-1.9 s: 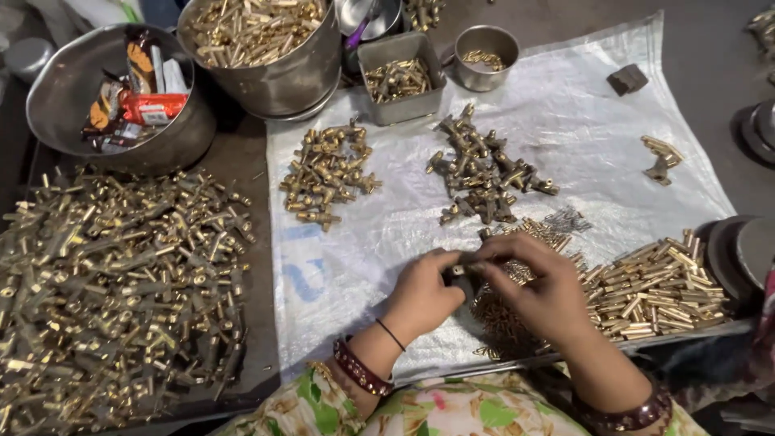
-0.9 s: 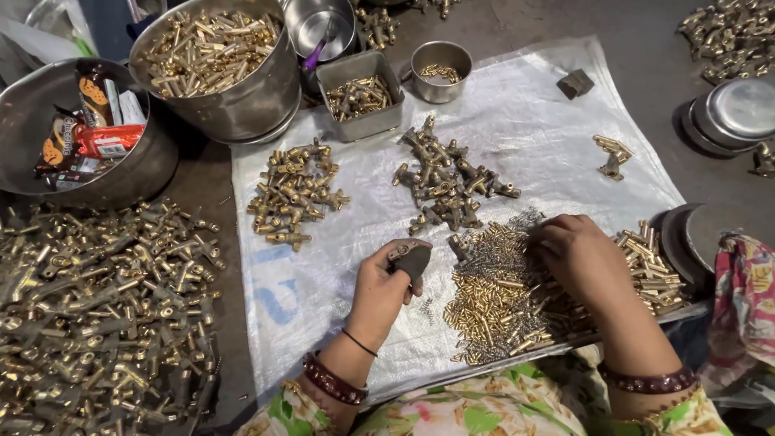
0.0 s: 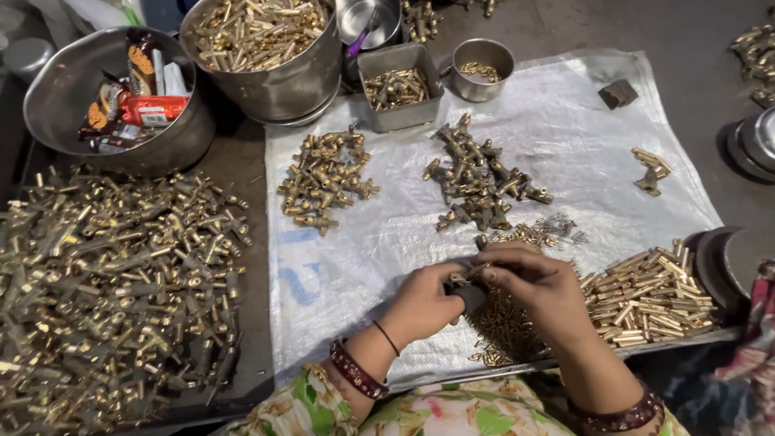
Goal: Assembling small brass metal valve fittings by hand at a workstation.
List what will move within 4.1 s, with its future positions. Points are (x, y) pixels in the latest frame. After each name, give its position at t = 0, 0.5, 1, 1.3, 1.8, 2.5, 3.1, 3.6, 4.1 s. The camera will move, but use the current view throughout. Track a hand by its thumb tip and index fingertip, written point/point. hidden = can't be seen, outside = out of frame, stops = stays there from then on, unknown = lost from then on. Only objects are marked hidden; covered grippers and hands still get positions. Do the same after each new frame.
handful of brass valve fittings: (458, 280) (463, 285) (439, 278) (438, 275) (446, 280) (446, 291) (457, 255) (443, 257) (394, 226)
left hand: (466, 299)/(477, 274) (470, 310)/(475, 293) (447, 257)/(459, 270) (451, 255)/(459, 268) (445, 248)/(452, 273) (453, 252)/(464, 287) (449, 288)/(463, 248) (457, 277)/(455, 259) (410, 231)/(412, 218)
right hand: (487, 277)/(482, 262) (485, 285)/(479, 270) (488, 286)/(477, 266) (501, 281)/(486, 265) (468, 284)/(470, 270) (474, 286)/(478, 275) (495, 253)/(496, 237) (487, 298)/(475, 268) (493, 278)/(492, 262)

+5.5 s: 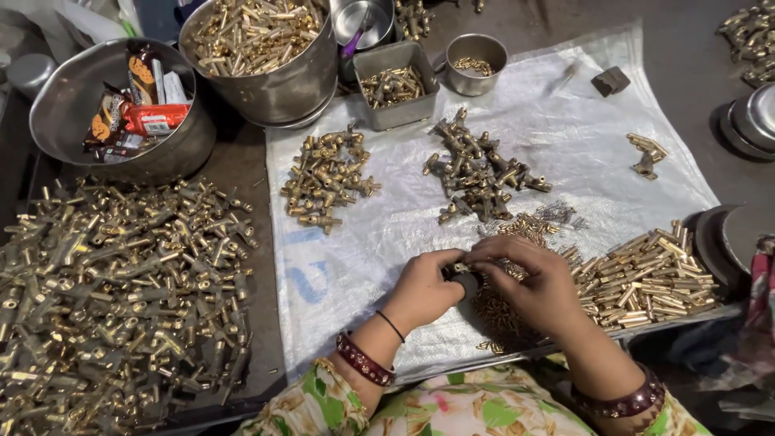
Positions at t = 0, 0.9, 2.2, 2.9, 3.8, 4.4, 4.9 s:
handful of brass valve fittings: (458, 269) (471, 278) (436, 275) (441, 281) (414, 262) (407, 240) (449, 258)
left hand: (461, 286)/(471, 267) (470, 299)/(480, 286) (440, 230)/(455, 265) (444, 249)/(456, 271) (408, 225)/(427, 232) (418, 234)/(420, 220) (465, 273)/(464, 226)
right hand: (483, 269)/(479, 254) (511, 273)/(503, 254) (482, 268)/(485, 254) (468, 273)/(467, 261) (460, 216)/(455, 202) (449, 264)/(445, 250) (490, 254)/(485, 241)

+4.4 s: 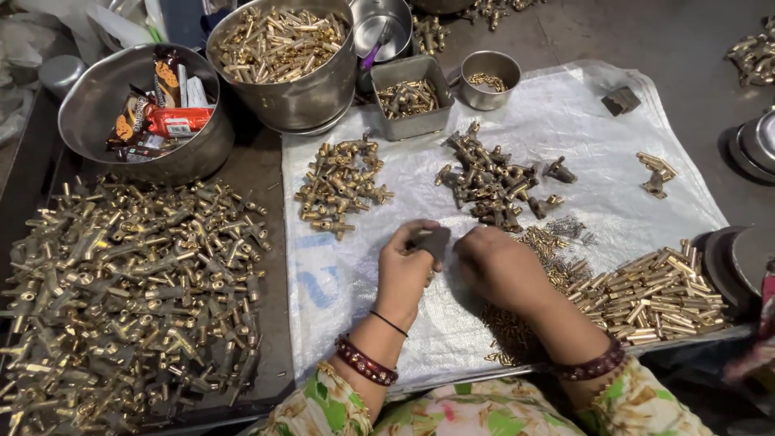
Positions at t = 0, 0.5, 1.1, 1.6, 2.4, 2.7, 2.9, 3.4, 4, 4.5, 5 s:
handful of brass valve fittings: (423, 247) (465, 267) (464, 269) (463, 262) (468, 264) (464, 259) (469, 259) (482, 281) (463, 296) (458, 287) (454, 280)
left hand: (434, 242)/(436, 229) (481, 283)/(481, 236) (481, 279)/(484, 264) (481, 271)/(484, 257) (472, 281)/(487, 261) (474, 278)/(489, 259) (484, 274)/(492, 257) (492, 302)/(504, 285) (480, 275)/(488, 281) (473, 253)/(481, 273) (460, 239)/(475, 267)
right hand: (463, 274)/(460, 259) (505, 265)/(501, 252) (641, 231)/(655, 223) (693, 250)/(691, 247) (505, 277)/(497, 255) (506, 269)/(498, 249) (510, 270)/(505, 250) (519, 269)/(513, 253) (558, 232)/(554, 208) (573, 238)/(570, 219) (566, 235)/(566, 224)

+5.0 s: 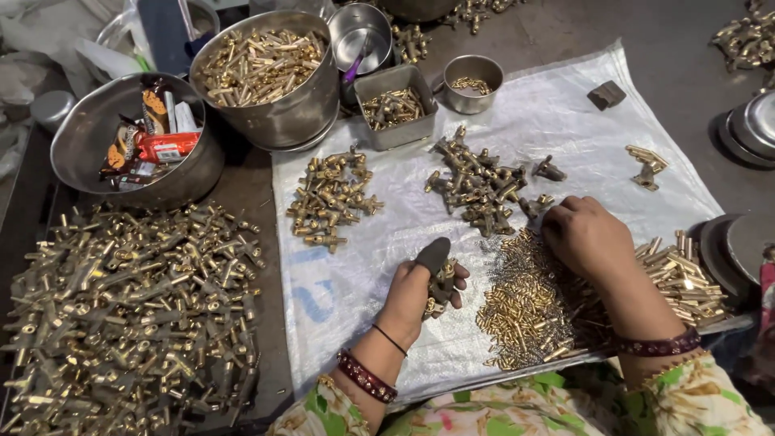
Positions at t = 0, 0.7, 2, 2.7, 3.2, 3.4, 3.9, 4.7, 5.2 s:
handful of brass valve fittings: (440, 288) (438, 296) (437, 267) (446, 267) (451, 277) (447, 270) (445, 263) (463, 282) (453, 309)
brass valve fitting: (536, 206) (536, 206) (510, 202) hidden hidden hidden hidden hidden hidden
left hand: (441, 247)/(460, 273) (438, 254)/(456, 266) (457, 265)/(459, 250) (455, 284)/(466, 260) (471, 288)/(476, 261) (474, 279)/(471, 270) (460, 276)/(467, 254) (479, 297)/(477, 279) (471, 279)/(483, 289)
right hand: (549, 233)/(548, 222) (464, 284)/(465, 269) (495, 241)/(492, 229) (478, 262)/(474, 243) (484, 272)/(482, 265) (574, 221)/(593, 199) (613, 216)/(617, 208) (493, 261)/(481, 243) (492, 283)/(481, 244)

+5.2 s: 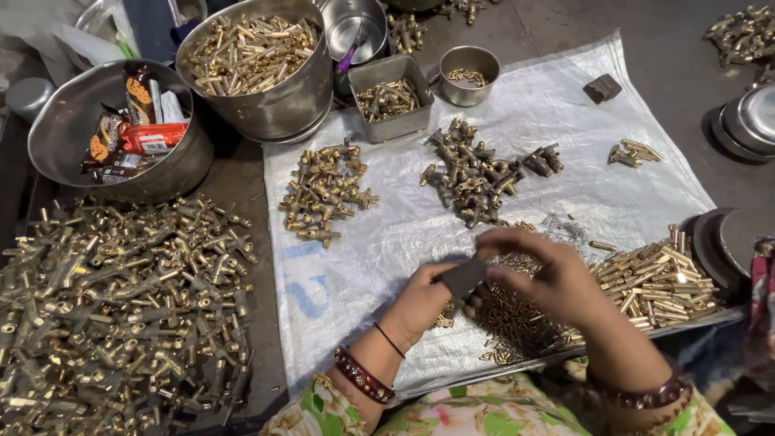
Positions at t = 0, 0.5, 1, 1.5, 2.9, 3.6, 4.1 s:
handful of brass valve fittings: (451, 305) (442, 296) (439, 289) (441, 296) hidden hidden hidden
second handful of brass valve fittings: hidden hidden hidden hidden hidden (453, 250) (457, 266)
left hand: (470, 275)/(481, 285) (453, 255)/(467, 278) (442, 244)/(461, 272) (445, 250)/(464, 266) (424, 197)/(440, 167) (480, 267)/(480, 259) (451, 290)/(450, 252)
right hand: (492, 280)/(482, 240) (539, 229)/(532, 219) (496, 260)/(495, 246) (467, 280)/(466, 265) (538, 298)/(544, 284) (527, 223)/(525, 211) (528, 220)/(527, 205)

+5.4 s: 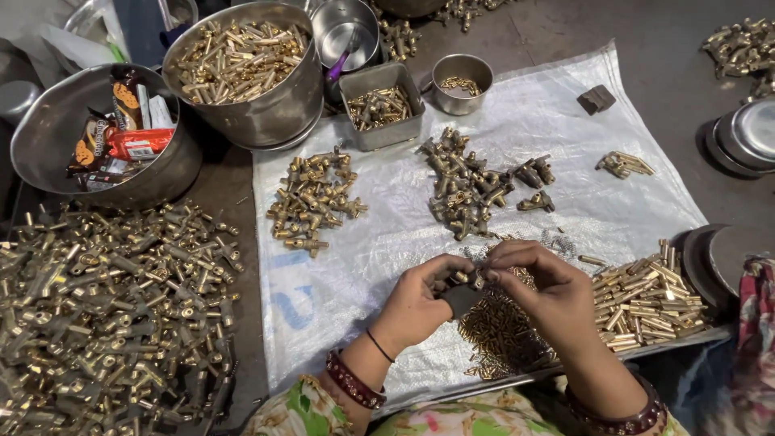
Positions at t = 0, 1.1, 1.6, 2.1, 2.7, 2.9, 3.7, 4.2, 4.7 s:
second handful of brass valve fittings: (458, 280) (464, 292) (468, 299) (450, 298) (441, 290) (441, 292) (439, 295) (447, 267) (431, 263)
left hand: (473, 299)/(475, 273) (473, 311)/(481, 288) (480, 317)/(489, 307) (458, 269)/(469, 289) (437, 249)/(457, 288) (438, 252)/(452, 286) (445, 259)/(452, 294) (454, 288)/(450, 258) (444, 283)/(445, 260)
right hand: (500, 276)/(498, 267) (494, 278)/(483, 267) (488, 288)/(476, 274) (516, 242)/(508, 228) (501, 242)/(504, 231) (463, 288)/(462, 274) (528, 209)/(537, 189) (485, 245)/(486, 227) (476, 269)/(475, 252)

